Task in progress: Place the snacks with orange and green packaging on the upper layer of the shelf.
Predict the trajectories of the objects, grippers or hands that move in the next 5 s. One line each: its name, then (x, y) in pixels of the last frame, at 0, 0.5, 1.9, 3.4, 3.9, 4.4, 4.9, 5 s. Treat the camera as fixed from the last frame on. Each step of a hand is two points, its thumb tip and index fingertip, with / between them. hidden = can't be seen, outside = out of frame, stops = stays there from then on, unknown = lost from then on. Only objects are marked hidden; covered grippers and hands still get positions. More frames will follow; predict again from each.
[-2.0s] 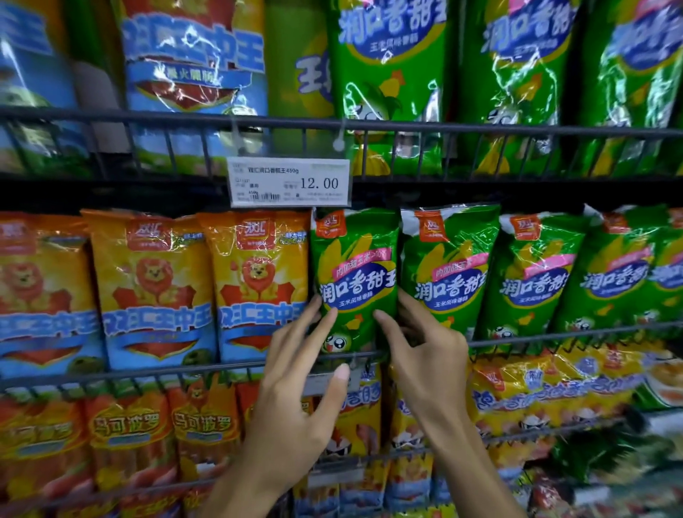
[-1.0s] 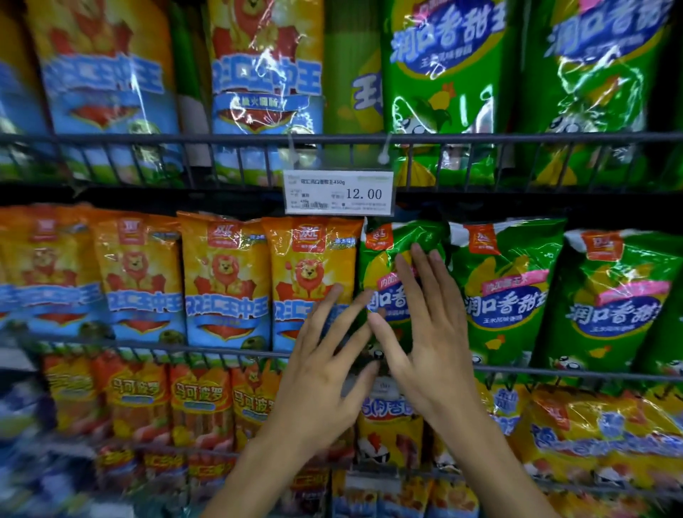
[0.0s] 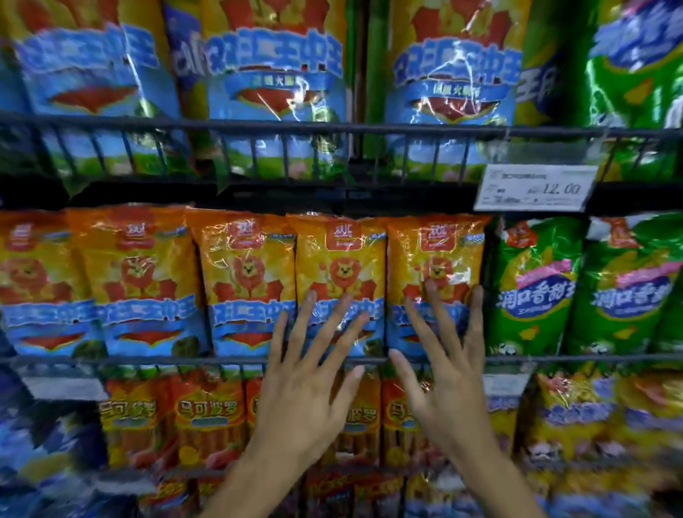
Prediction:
left hand: (361, 365)/(356, 310) (343, 360)/(334, 304) (87, 351)/(81, 299) (44, 456)/(59, 411) (152, 467)/(140, 419) (133, 470)/(130, 423) (109, 459)/(100, 414) (109, 461)/(103, 416)
right hand: (394, 349)/(412, 295) (397, 350)/(414, 296) (102, 355)/(121, 294) (193, 433)/(206, 395) (175, 467)/(207, 423) (192, 455)/(220, 419) (123, 470)/(160, 423) (124, 467)/(158, 425)

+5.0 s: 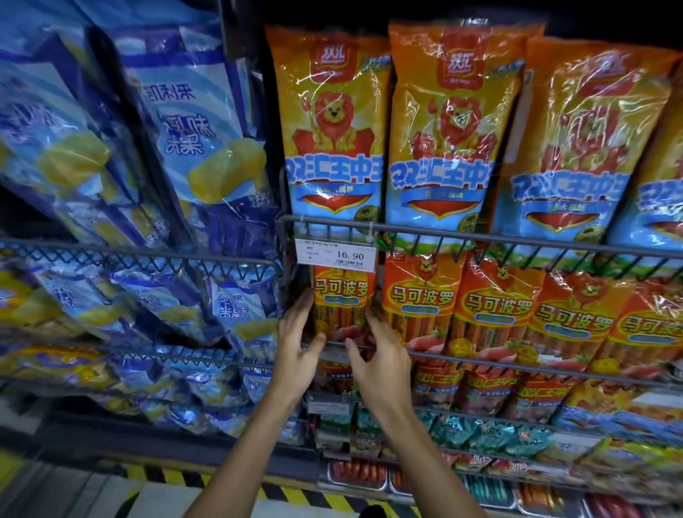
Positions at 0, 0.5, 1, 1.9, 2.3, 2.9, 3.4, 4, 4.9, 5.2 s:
left hand: (322, 331)/(311, 292) (319, 328)/(309, 291) (339, 337)/(335, 294) unknown
right hand: (346, 337)/(367, 306) (351, 334)/(365, 304) (345, 336)/(364, 289) (418, 330)/(455, 308) (435, 333)/(463, 310) (440, 325)/(444, 315) (437, 321)/(446, 309) (430, 338)/(431, 313) (517, 335)/(533, 323) (523, 335)/(530, 329)

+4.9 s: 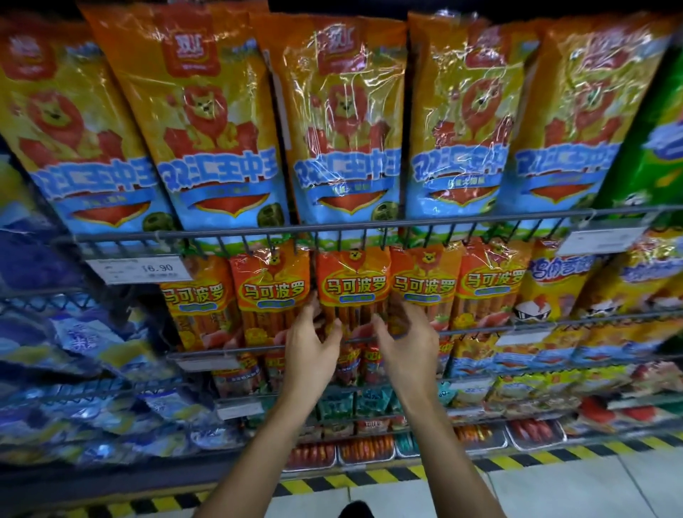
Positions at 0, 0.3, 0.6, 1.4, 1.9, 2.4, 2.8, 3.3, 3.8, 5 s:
left hand: (339, 320)/(315, 288) (327, 312)/(322, 297) (323, 307)/(314, 292) (386, 333)/(377, 289) (450, 344)/(456, 295) (459, 318)/(449, 277) (460, 317)/(453, 276) (518, 334)/(518, 291) (541, 335)/(546, 288) (569, 317)/(574, 275)
right hand: (374, 311)/(392, 295) (384, 309)/(395, 301) (377, 311)/(385, 294) (395, 319)/(432, 276) (499, 328)/(530, 295) (517, 285)/(514, 280) (517, 282)/(519, 277) (576, 313)/(599, 285) (588, 293)/(592, 277) (617, 304)/(649, 270)

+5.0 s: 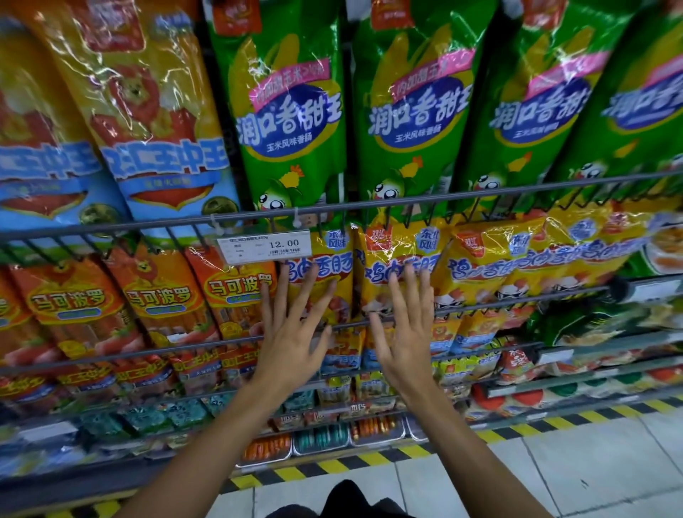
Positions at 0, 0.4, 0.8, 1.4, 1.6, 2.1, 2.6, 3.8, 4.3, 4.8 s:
yellow chicken sausage pack: (482, 267) (482, 267) (482, 267) (483, 261) (481, 262) (476, 259) (469, 260) (478, 261) stops
left hand: (331, 322)/(329, 278) (350, 327)/(349, 283) (382, 323)/(390, 275) (482, 297)/(473, 251) (477, 288)/(460, 244) (486, 274)/(471, 230) (478, 260)/(450, 241) (548, 282)/(559, 238) (535, 315)/(543, 276) (484, 369)/(464, 340)
right hand: (374, 307)/(397, 270) (372, 314)/(384, 273) (439, 320)/(468, 280) (522, 273)/(531, 240) (511, 276)/(517, 239) (510, 261)/(517, 222) (527, 267)/(545, 222) (600, 258)/(632, 216) (617, 302)/(635, 270) (524, 349)/(518, 329)

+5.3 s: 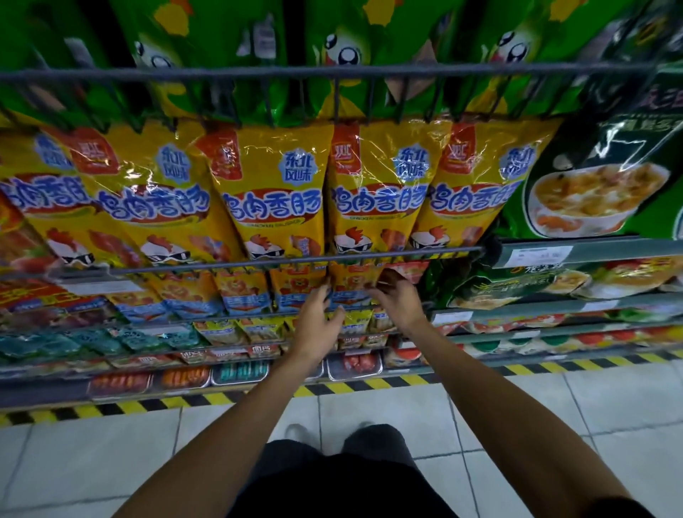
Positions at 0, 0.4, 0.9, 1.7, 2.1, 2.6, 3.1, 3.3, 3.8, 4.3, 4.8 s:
small orange and blue sausage pack: (352, 284) (355, 282) (385, 282) (391, 281) stops
small orange and blue sausage pack: (297, 288) (297, 288) (297, 288) (297, 288) (300, 288) (320, 286) stops
left hand: (342, 307)/(326, 279) (347, 301)/(332, 280) (370, 308)/(360, 285) (283, 303)/(264, 285) (278, 287)/(269, 282) (294, 295)/(289, 288) (239, 314)/(231, 299) (231, 312)/(212, 292) (230, 310)/(220, 287) (233, 315)/(228, 289) (242, 315)/(229, 288)
right hand: (370, 292)/(372, 282) (378, 277)/(379, 275) (401, 285)/(403, 283) (342, 302)/(347, 285) (319, 292)/(321, 296) (338, 293)/(344, 297) (318, 313)/(319, 299) (275, 311)/(289, 288) (260, 296)/(266, 305) (275, 293)/(274, 294) (280, 292)/(278, 289)

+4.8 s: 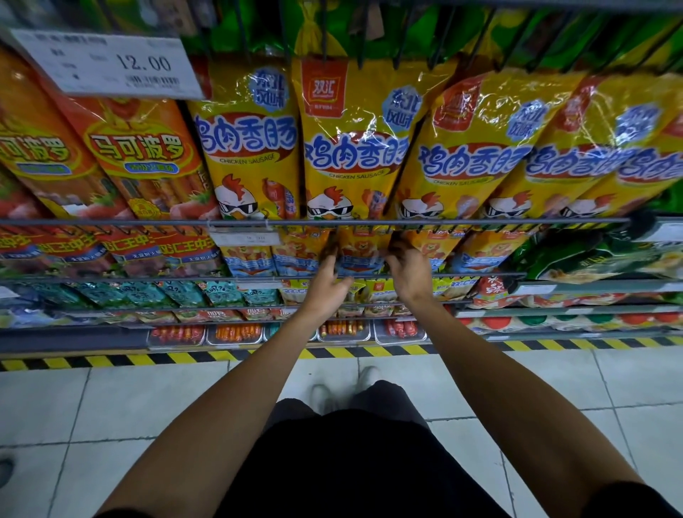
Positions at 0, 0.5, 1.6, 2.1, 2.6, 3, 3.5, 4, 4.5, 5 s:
left hand: (353, 274)/(334, 247) (297, 291)/(292, 267) (288, 273)/(272, 246) (290, 274)/(278, 252) (294, 284)/(277, 260) (293, 282)/(279, 256) (237, 276)/(231, 256) (237, 272)/(223, 251) (242, 260)/(229, 259) (245, 268)/(232, 264)
right hand: (390, 254)/(384, 251) (367, 279)/(366, 271) (324, 256)/(329, 260) (325, 256)/(328, 260) (320, 267)/(330, 263) (327, 276)/(336, 256) (299, 278)/(300, 266) (253, 271)/(269, 262) (264, 262)/(273, 269) (264, 263)/(272, 270)

